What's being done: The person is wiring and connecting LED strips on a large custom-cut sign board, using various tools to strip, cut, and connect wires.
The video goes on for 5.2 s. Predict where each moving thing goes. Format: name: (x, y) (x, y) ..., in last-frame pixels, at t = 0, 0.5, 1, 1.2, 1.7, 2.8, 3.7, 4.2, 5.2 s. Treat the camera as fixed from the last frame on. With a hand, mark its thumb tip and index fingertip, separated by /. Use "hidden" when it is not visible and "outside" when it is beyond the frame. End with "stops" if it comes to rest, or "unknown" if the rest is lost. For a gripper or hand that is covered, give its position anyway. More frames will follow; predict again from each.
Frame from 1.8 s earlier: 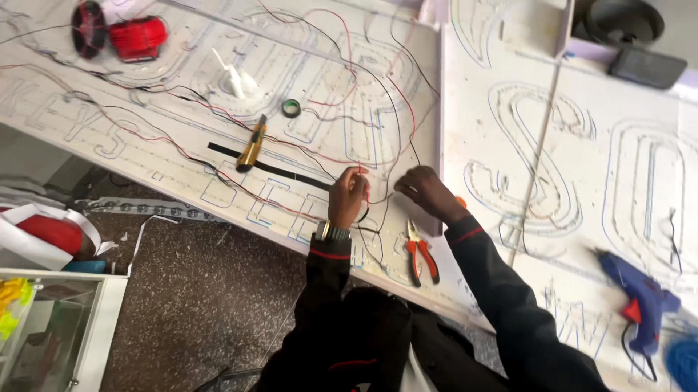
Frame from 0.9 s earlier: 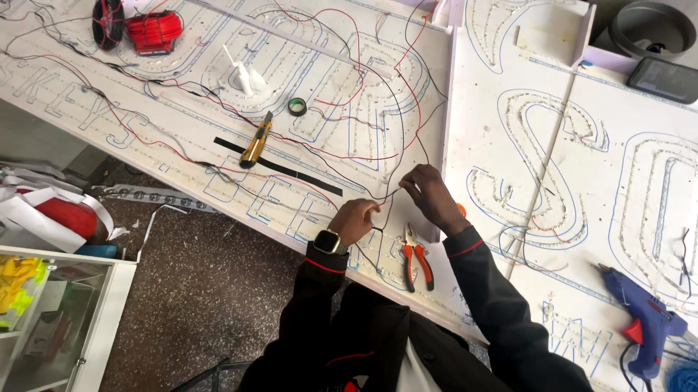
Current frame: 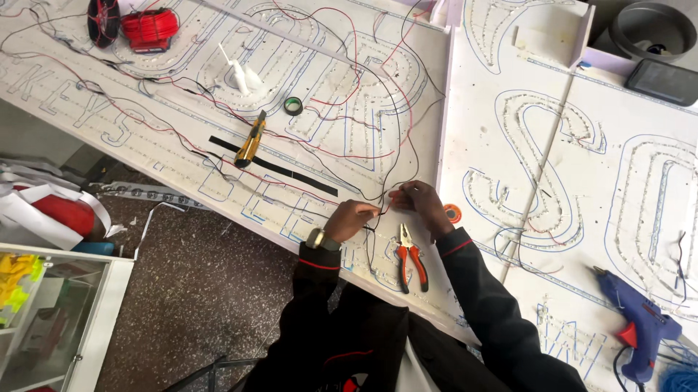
bunch of thin red wires: (385, 203) (399, 175) (390, 183) (387, 182) (388, 180) (392, 181) (392, 186) (389, 185) (384, 179)
left hand: (370, 213)/(376, 212) (400, 175)/(401, 169) (383, 189)/(389, 185) (382, 189)/(389, 183) (384, 182)/(385, 184) (387, 190)/(389, 189) (386, 194)/(389, 192) (391, 190)/(389, 188) (380, 184)/(383, 186)
right hand: (407, 187)/(402, 189) (403, 183)/(400, 177) (393, 179)/(398, 174) (393, 175)/(393, 177) (394, 182)/(387, 173) (396, 177)/(397, 176) (394, 184)/(395, 183) (388, 180)/(393, 187) (381, 179)/(384, 177)

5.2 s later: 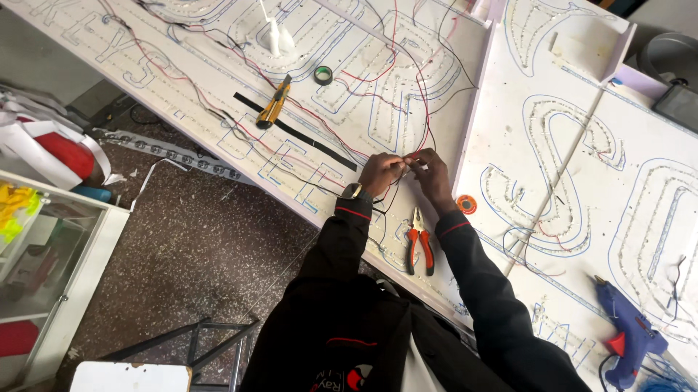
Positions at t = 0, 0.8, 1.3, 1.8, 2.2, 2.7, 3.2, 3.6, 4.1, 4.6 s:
right hand: (405, 160)/(408, 159) (407, 169)/(411, 175) (423, 167)/(420, 181) (411, 164)/(412, 163) (411, 160)/(416, 166) (410, 161)/(409, 159) (405, 164)/(408, 173) (412, 169)/(417, 175) (410, 161)/(411, 159) (407, 160)/(408, 164)

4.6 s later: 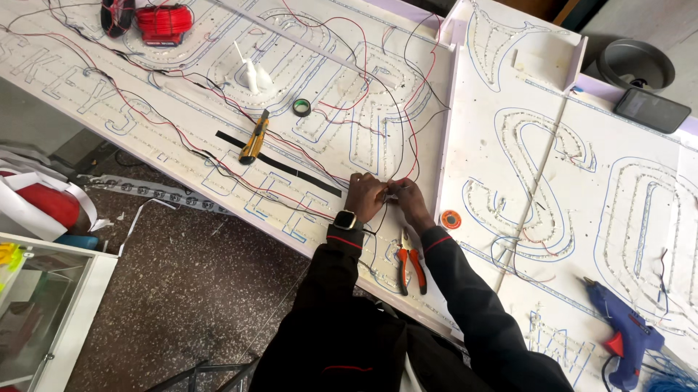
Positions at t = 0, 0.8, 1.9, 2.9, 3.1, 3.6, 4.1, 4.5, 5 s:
orange-handled pliers: (408, 258) (408, 258) (407, 256) (417, 167) (405, 164) (408, 166) (419, 185) (411, 173) (404, 165)
bunch of thin red wires: (387, 191) (392, 192) (385, 184) (382, 178) (378, 181) (380, 179) (387, 180) (381, 177) (378, 176)
left hand: (385, 191)/(386, 190) (386, 195)/(389, 195) (385, 189)/(388, 189) (376, 181)/(378, 190) (375, 180)/(378, 188) (377, 182)/(379, 189) (381, 186)/(387, 187) (375, 177)/(379, 182) (373, 178)/(376, 186)
right hand: (391, 181)/(392, 186) (393, 184)/(396, 193) (403, 266)/(421, 259) (429, 177)/(426, 169) (418, 166)/(414, 157) (418, 170)/(417, 164) (433, 191)/(436, 201) (421, 187)/(415, 176) (416, 171)/(408, 164)

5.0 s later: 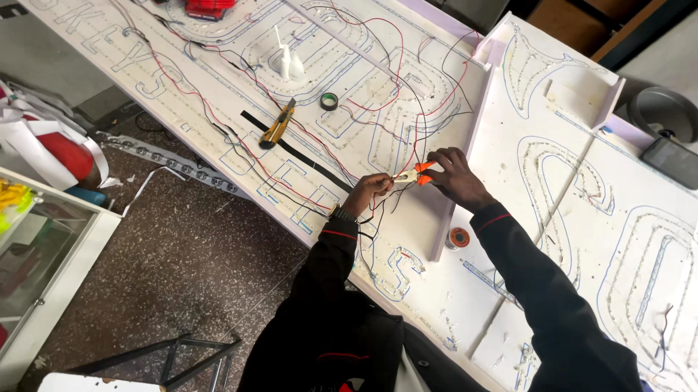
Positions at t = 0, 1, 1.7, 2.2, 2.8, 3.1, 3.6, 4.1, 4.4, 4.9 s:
orange-handled pliers: (422, 173) (423, 184) (423, 173) (426, 175) (422, 183) (429, 193) (425, 179) (420, 182) (417, 190) (416, 235)
left hand: (387, 181)/(389, 190) (390, 176)/(393, 183) (389, 181)/(391, 188) (391, 182)/(392, 191) (388, 176)/(391, 184) (394, 188)/(400, 187) (390, 175)/(393, 182) (389, 176)/(392, 185) (388, 181)/(390, 181) (351, 165)/(357, 164)
right hand: (431, 182)/(425, 174) (426, 208)/(428, 198) (432, 182)/(426, 171) (434, 180)/(430, 173) (426, 199)/(427, 191) (438, 196)/(437, 208) (426, 194)/(425, 184) (417, 197)/(424, 188) (419, 197)/(423, 204) (414, 243)/(414, 250)

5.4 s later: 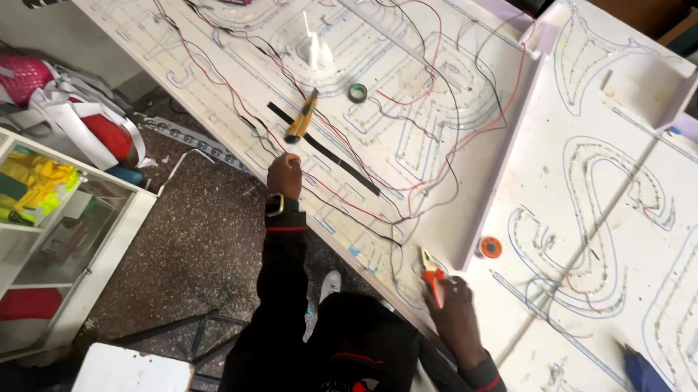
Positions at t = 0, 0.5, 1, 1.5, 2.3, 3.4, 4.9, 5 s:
strip of black electrical tape: (304, 135) (304, 135) (304, 132) (305, 130) (351, 165) (433, 184) (428, 201) (426, 204)
left hand: (296, 162)/(300, 162) (271, 105)/(272, 104) (270, 103)/(272, 103) (276, 100)/(276, 99) (352, 169)/(352, 176) (410, 185)/(416, 191) (407, 184)/(413, 185) (408, 186)/(413, 186)
right hand: (424, 297)/(438, 287) (356, 259)/(368, 252) (342, 267)/(351, 257) (343, 271)/(355, 259) (390, 169)/(391, 150) (431, 189)/(433, 192) (437, 205)/(437, 208) (440, 216)/(440, 219)

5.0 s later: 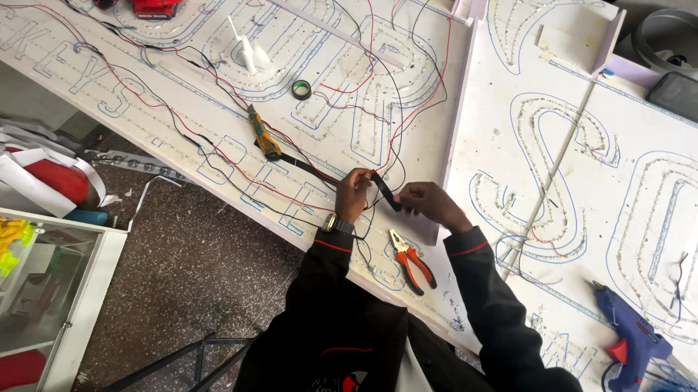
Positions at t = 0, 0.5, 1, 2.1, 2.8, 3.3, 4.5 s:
strip of black electrical tape: (385, 191) (381, 176) (383, 169) (383, 186) (384, 183) (379, 172) (378, 181)
left hand: (366, 177)/(371, 175) (368, 177)/(373, 175) (383, 183)/(379, 181) (367, 181)/(371, 180) (375, 192)/(375, 193) (377, 191)/(381, 187) (369, 191)/(373, 198)
right hand: (403, 200)/(404, 203) (384, 178)/(377, 175) (382, 165)/(380, 166) (389, 184)/(383, 181) (382, 176)/(377, 180) (383, 172)/(379, 172) (383, 180)/(383, 180)

